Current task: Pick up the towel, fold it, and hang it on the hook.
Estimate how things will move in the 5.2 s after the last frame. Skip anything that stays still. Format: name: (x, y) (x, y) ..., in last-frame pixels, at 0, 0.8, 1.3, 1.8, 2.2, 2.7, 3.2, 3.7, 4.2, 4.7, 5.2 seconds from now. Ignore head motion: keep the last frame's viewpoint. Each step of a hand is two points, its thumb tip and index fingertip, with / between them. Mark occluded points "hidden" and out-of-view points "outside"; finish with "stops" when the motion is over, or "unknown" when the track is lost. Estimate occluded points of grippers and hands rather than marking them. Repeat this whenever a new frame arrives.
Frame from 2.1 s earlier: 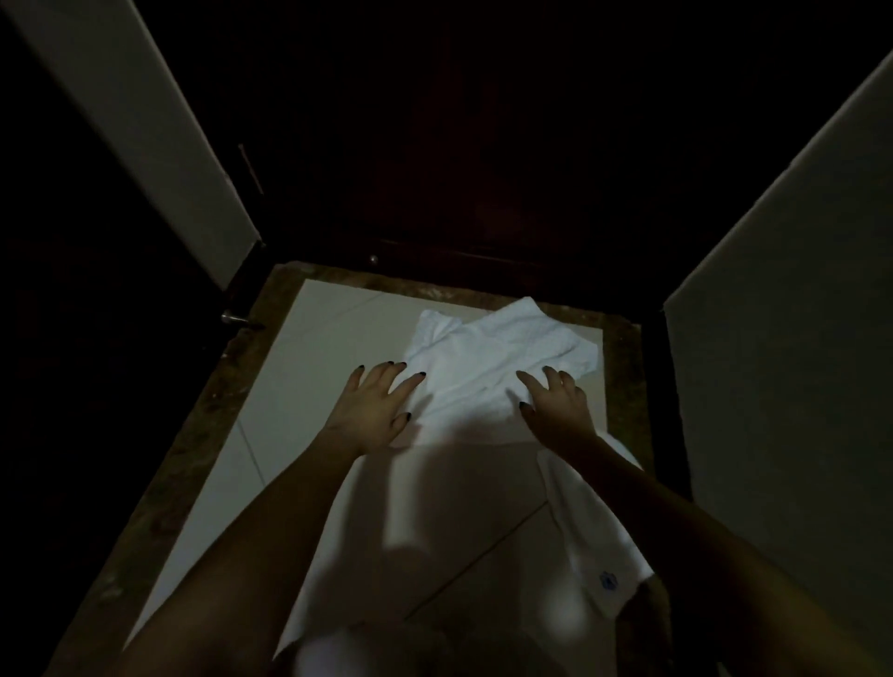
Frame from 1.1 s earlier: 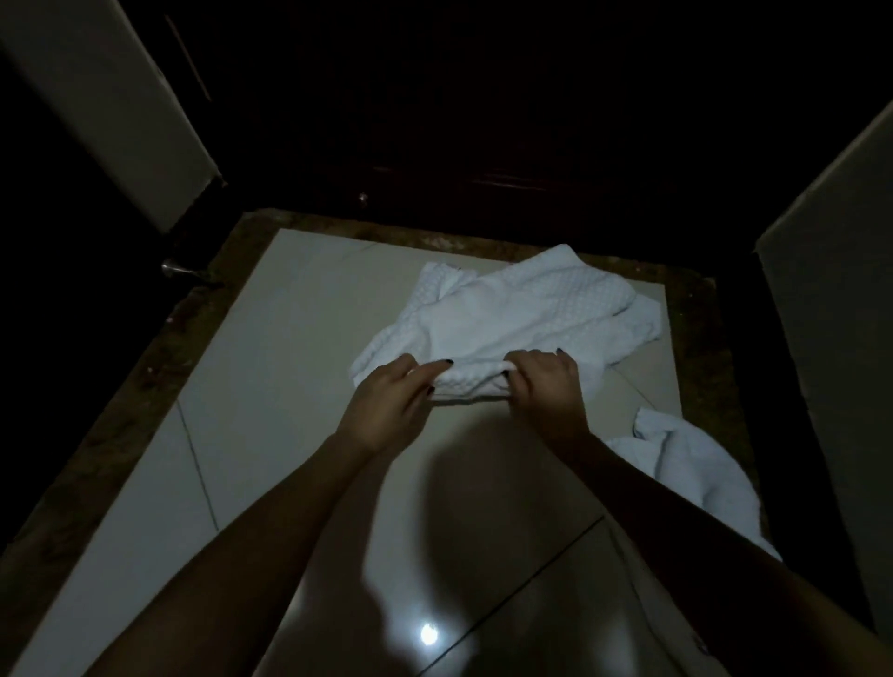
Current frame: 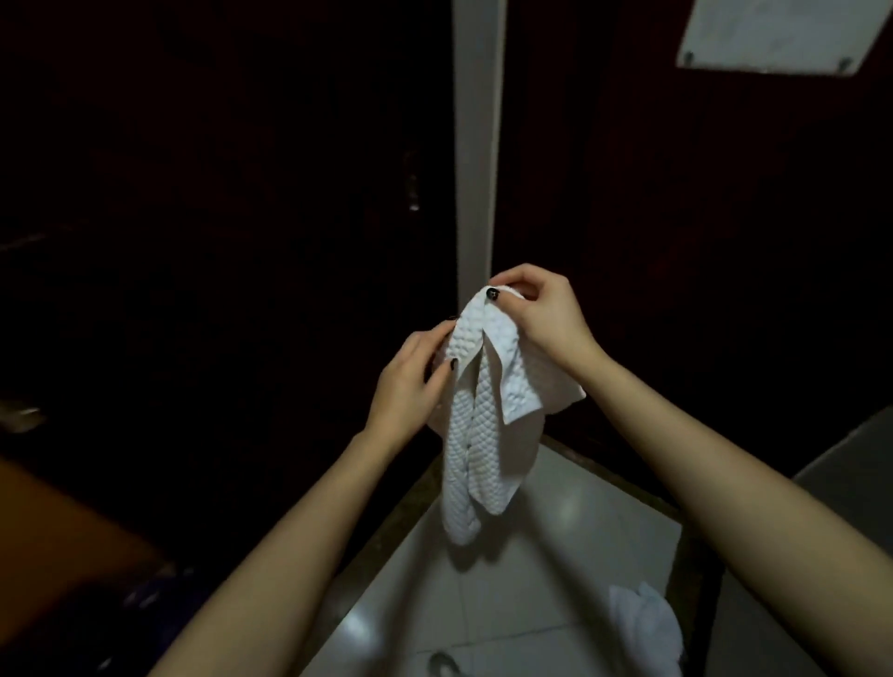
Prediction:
white waffle-textured towel: (491, 412) outside outside hidden hidden hidden outside hidden hidden hidden hidden
left hand: (448, 361)/(452, 321) outside unknown
right hand: (495, 295)/(489, 290) outside unknown

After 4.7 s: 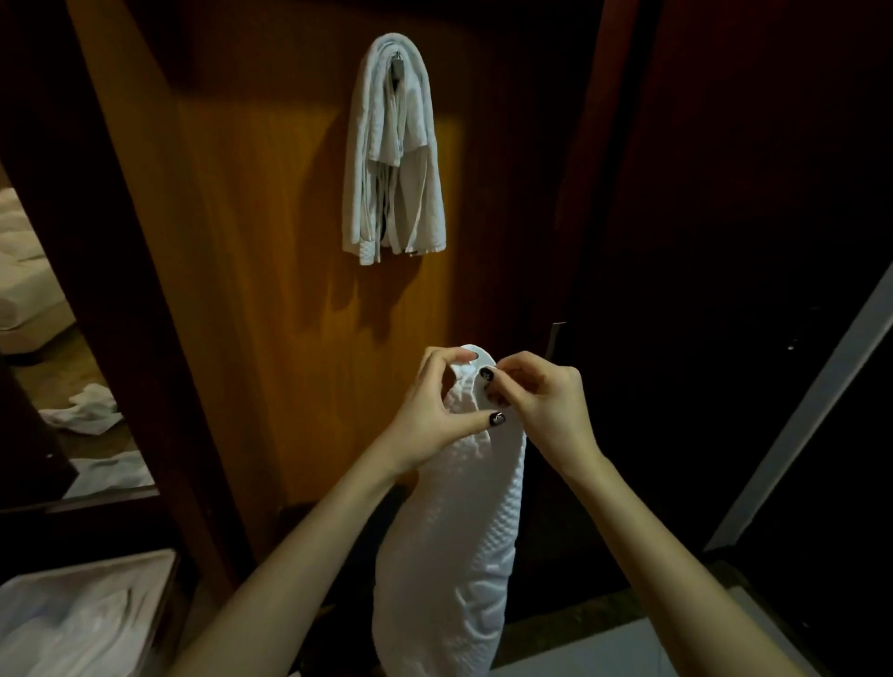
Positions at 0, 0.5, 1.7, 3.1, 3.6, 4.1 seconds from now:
white waffle-textured towel: (453, 537) (446, 536) (439, 498) (443, 505) (460, 502) (498, 533)
left hand: (498, 410)/(478, 358) (432, 389)/(439, 379) (429, 351)/(431, 347) (373, 336)/(373, 334) (392, 351)/(395, 343) (430, 384)/(444, 386)
right hand: (491, 370)/(492, 376) (498, 390)/(498, 395) (538, 436)/(545, 432) (544, 399)/(557, 398) (563, 367)/(576, 377) (580, 386)/(558, 385)

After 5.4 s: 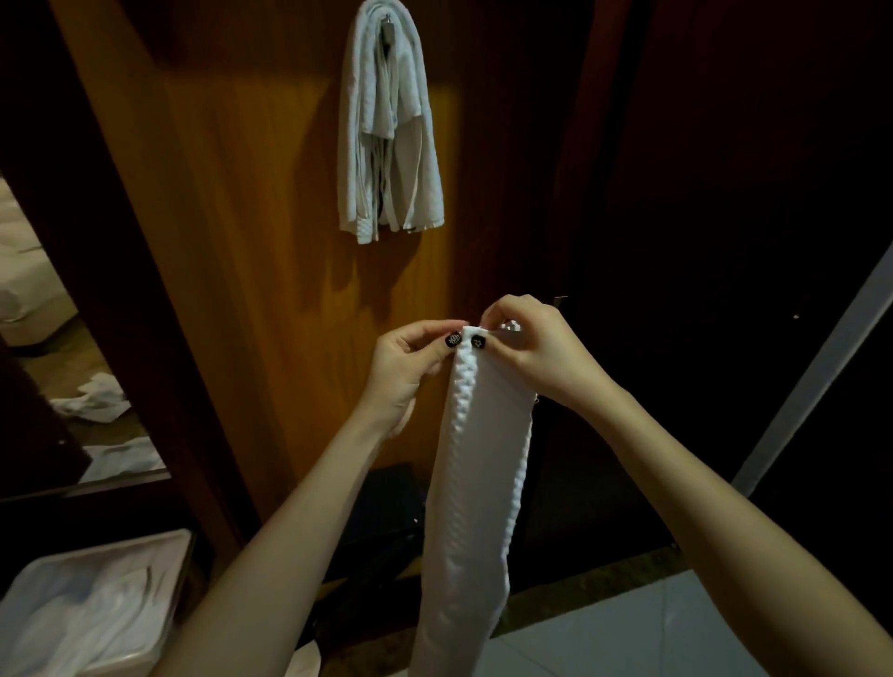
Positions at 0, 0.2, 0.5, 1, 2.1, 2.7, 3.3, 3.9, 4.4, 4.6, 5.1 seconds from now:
white waffle-textured towel: (473, 510) (479, 506) (470, 490) (472, 460) (493, 396) (533, 398) (540, 369) (532, 392) (549, 420) (522, 452) (494, 395)
left hand: (461, 338)/(466, 323) (462, 339)/(449, 312) (446, 328)/(444, 313) (434, 358)/(444, 313) (483, 334)/(461, 284) (509, 322)/(482, 261) (524, 305)/(495, 265) (502, 335)/(533, 319) (530, 332)/(530, 292) (523, 313)/(526, 271) (499, 279)/(498, 215)
right hand: (477, 334)/(484, 333) (481, 337)/(500, 331) (517, 343)/(537, 337) (485, 289)/(500, 274) (552, 188)/(571, 186) (578, 175)/(584, 141) (612, 162)/(619, 122) (614, 185)/(628, 129) (605, 212)/(623, 170) (581, 304)/(581, 265) (526, 317)/(536, 235)

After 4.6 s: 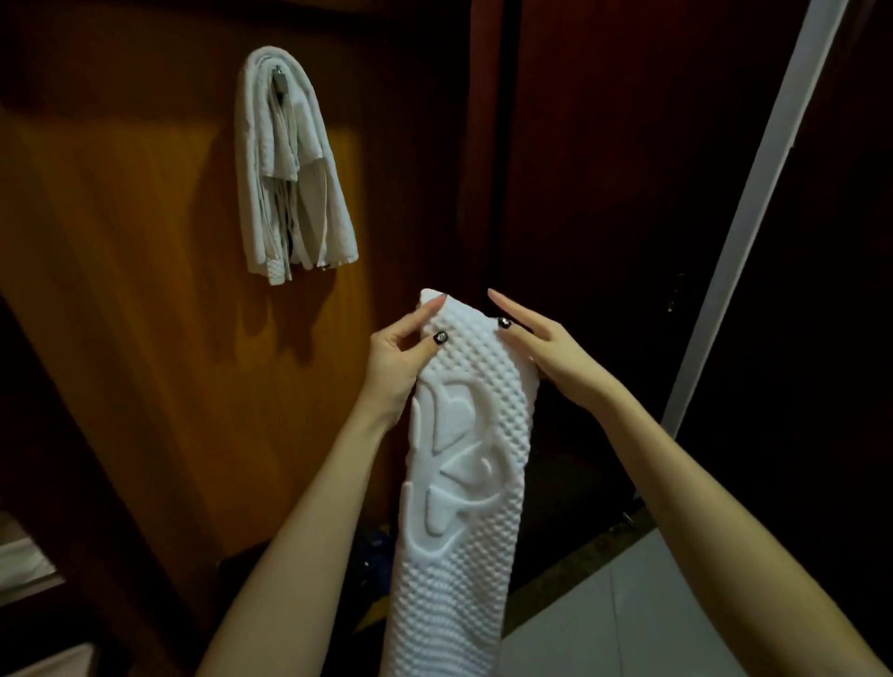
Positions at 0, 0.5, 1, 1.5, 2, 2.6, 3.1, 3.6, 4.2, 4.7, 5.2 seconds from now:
white waffle-textured towel: (463, 468) (430, 418) (445, 403) (452, 324) (483, 289) (436, 329) (357, 366) (331, 248) (255, 31) (254, 22) (264, 54)
left hand: (445, 337)/(443, 299) (419, 308)/(411, 250) (398, 328)/(396, 287) (459, 393)/(432, 392) (467, 363)/(429, 376) (400, 355)/(359, 335) (281, 383)/(251, 364) (233, 262)/(195, 242) (146, 16)/outside (173, 5)/outside (190, 57)/(190, 53)
right hand: (496, 323)/(490, 288) (449, 340)/(447, 265) (457, 289)/(447, 243) (485, 248)/(493, 210) (547, 245)/(559, 203) (508, 300)/(511, 273) (445, 361)/(455, 339) (439, 252)/(448, 223) (379, 28)/(384, 5) (351, 25)/(358, 7) (351, 75)/(359, 71)

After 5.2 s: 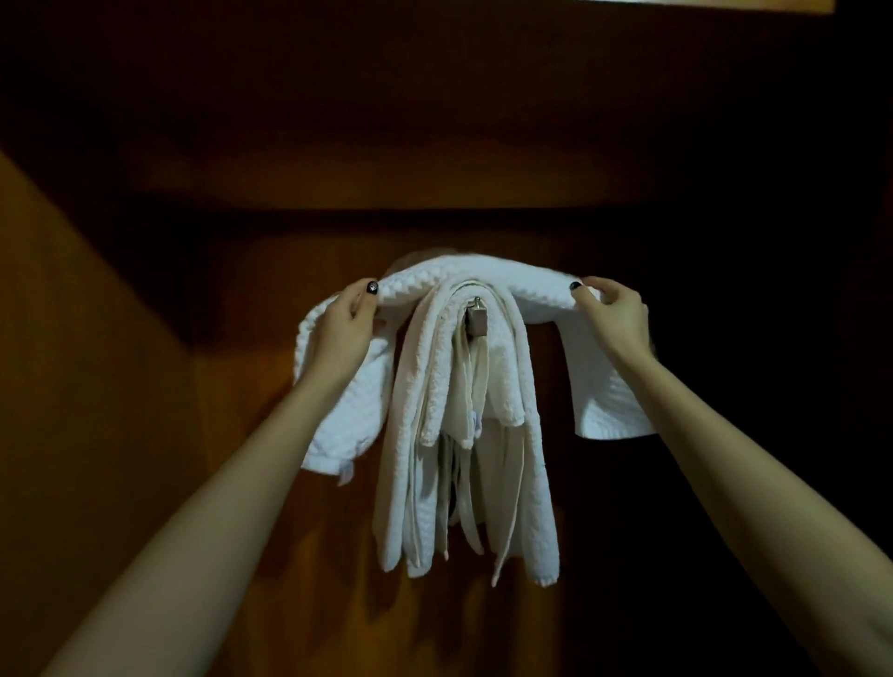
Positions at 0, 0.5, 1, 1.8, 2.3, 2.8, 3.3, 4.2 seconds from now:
white waffle-textured towel: (460, 272) (416, 301) (395, 339) (394, 343) (550, 377) (402, 385) (543, 387) (605, 499)
left hand: (369, 290)/(373, 282) (361, 391)/(371, 356) (366, 434)/(378, 405) (366, 456)/(375, 415) (398, 421)/(381, 381) (385, 445)/(390, 414) (399, 428)/(414, 423) outside
right hand: (576, 285)/(584, 276) (556, 357)/(553, 343) (554, 410)/(541, 374) (574, 380)/(568, 339) (583, 412)/(576, 363) (581, 397)/(563, 365) (545, 426)/(526, 401) outside

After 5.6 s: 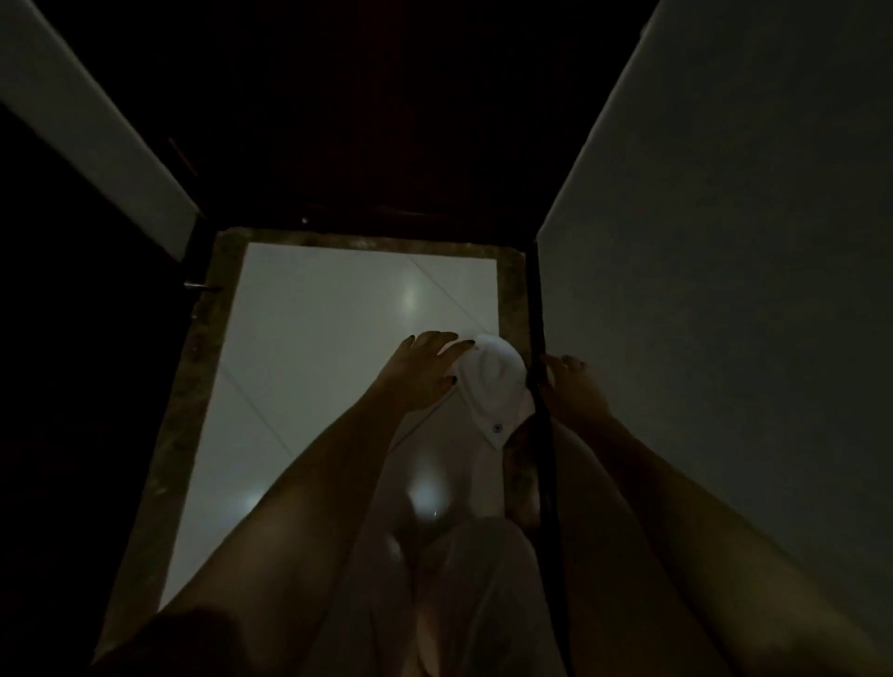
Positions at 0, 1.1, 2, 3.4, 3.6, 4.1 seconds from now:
small white towel with blue flower: (494, 387) (488, 396) (483, 287) hidden hidden hidden
left hand: (452, 376)/(465, 335) (472, 369)/(476, 350) (450, 268)/(453, 265) unknown
right hand: (539, 376)/(540, 357) (503, 380)/(503, 365) (496, 279)/(505, 280) unknown

